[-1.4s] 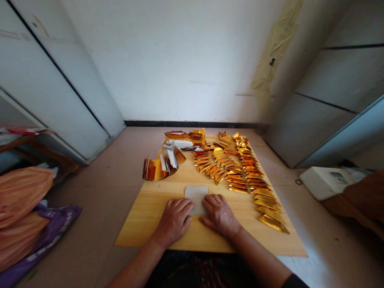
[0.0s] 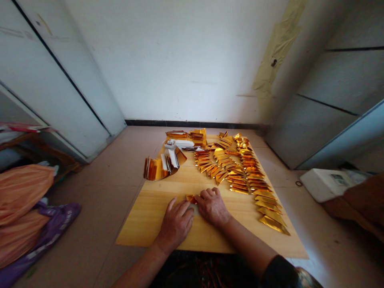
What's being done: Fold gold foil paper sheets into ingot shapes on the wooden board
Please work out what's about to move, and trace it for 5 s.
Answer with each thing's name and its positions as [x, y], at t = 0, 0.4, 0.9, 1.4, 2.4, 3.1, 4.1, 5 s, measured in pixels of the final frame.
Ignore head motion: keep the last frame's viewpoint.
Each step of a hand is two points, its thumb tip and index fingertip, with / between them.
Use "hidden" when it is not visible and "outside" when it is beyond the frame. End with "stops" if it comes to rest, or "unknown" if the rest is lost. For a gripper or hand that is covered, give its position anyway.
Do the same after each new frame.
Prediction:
left hand: [191, 215]/[195, 212] [195, 215]/[197, 200] [192, 210]/[197, 202] [196, 212]/[199, 205] [197, 209]/[198, 212] [196, 209]/[199, 210] [195, 205]/[198, 207] [198, 207]/[202, 207]
right hand: [198, 204]/[196, 200] [199, 205]/[195, 198] [207, 210]/[204, 202] [204, 208]/[204, 205] [204, 204]/[205, 205] [204, 203]/[204, 203] [204, 205]/[205, 204] [209, 203]/[204, 201]

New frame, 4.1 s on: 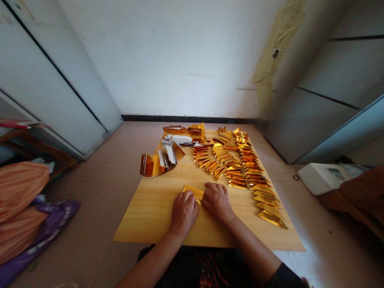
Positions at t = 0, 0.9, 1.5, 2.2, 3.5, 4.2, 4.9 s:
left hand: [194, 201]/[196, 203] [197, 203]/[200, 202] [190, 201]/[192, 199] [190, 201]/[191, 202] [186, 206]/[192, 203] [187, 208]/[194, 202] [191, 198]/[192, 200]
right hand: [203, 200]/[203, 200] [208, 198]/[202, 196] [195, 206]/[195, 205] [195, 197]/[198, 201] [196, 194]/[196, 194] [197, 194]/[198, 195] [198, 193]/[196, 192]

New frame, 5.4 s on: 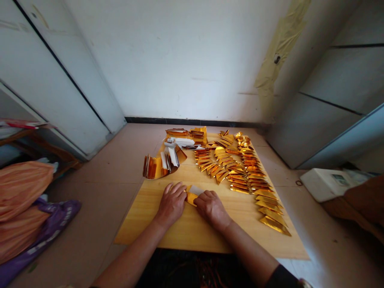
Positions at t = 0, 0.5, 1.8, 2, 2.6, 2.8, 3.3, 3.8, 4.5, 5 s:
left hand: [182, 196]/[189, 195] [181, 198]/[188, 198] [187, 200]/[189, 198] [186, 201]/[190, 198] [187, 203]/[190, 200] [185, 204]/[190, 201] [186, 204]/[190, 200] [188, 200]/[190, 198] [188, 198]/[191, 196] [187, 202]/[193, 197]
right hand: [196, 204]/[197, 206] [194, 207]/[195, 211] [201, 200]/[200, 200] [200, 198]/[200, 199] [201, 203]/[196, 200] [196, 206]/[191, 204] [203, 209]/[201, 209] [198, 203]/[200, 205] [195, 201]/[197, 203] [200, 197]/[200, 198]

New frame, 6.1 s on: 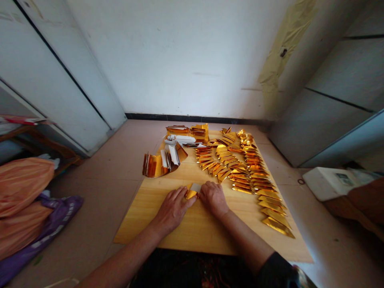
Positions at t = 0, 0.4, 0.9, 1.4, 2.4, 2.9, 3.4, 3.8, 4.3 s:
left hand: [186, 203]/[195, 196] [187, 204]/[195, 198] [188, 203]/[195, 197] [194, 200]/[194, 198] [185, 194]/[191, 193] [187, 197]/[190, 193] [186, 197]/[190, 194] stops
right hand: [199, 191]/[202, 193] [200, 192]/[203, 193] [203, 191]/[203, 193] [204, 190]/[202, 191] [192, 208]/[198, 202] [196, 199]/[198, 198] [194, 196]/[197, 195] [198, 193]/[199, 193] [194, 203]/[191, 201]

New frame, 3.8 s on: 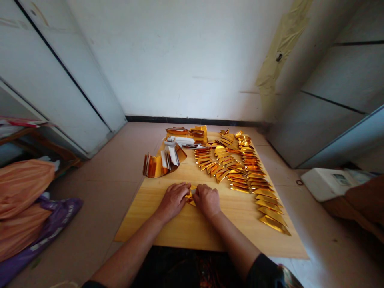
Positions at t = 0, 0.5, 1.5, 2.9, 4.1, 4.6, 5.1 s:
left hand: [186, 196]/[191, 194] [187, 194]/[190, 197] [186, 208]/[192, 204] [185, 210]/[191, 206] [181, 212]/[191, 206] [183, 211]/[192, 205] [184, 211]/[194, 204]
right hand: [197, 193]/[198, 193] [193, 203]/[190, 200] [197, 205]/[195, 202] [195, 199]/[193, 200] [194, 199]/[197, 200] [196, 198]/[197, 200] [200, 197]/[196, 194]

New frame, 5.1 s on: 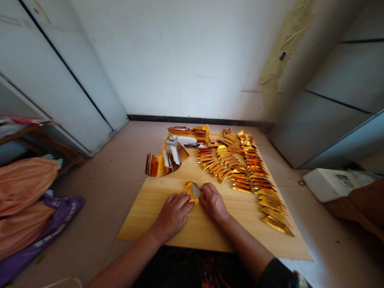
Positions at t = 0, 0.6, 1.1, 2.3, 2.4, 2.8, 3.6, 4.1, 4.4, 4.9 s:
left hand: [186, 211]/[196, 204] [201, 213]/[201, 206] [199, 212]/[200, 205] [186, 192]/[188, 194] [187, 191]/[187, 193] [187, 190]/[192, 189] [187, 203]/[191, 195] [190, 203]/[191, 194] [188, 196]/[191, 195] [189, 194]/[191, 195]
right hand: [201, 197]/[198, 193] [201, 194]/[195, 184] [200, 201]/[197, 202] [195, 206]/[194, 207] [195, 206]/[194, 208] [195, 206]/[194, 207] [199, 202]/[200, 203] [198, 203]/[201, 205] [200, 199]/[201, 202] [204, 195]/[203, 198]

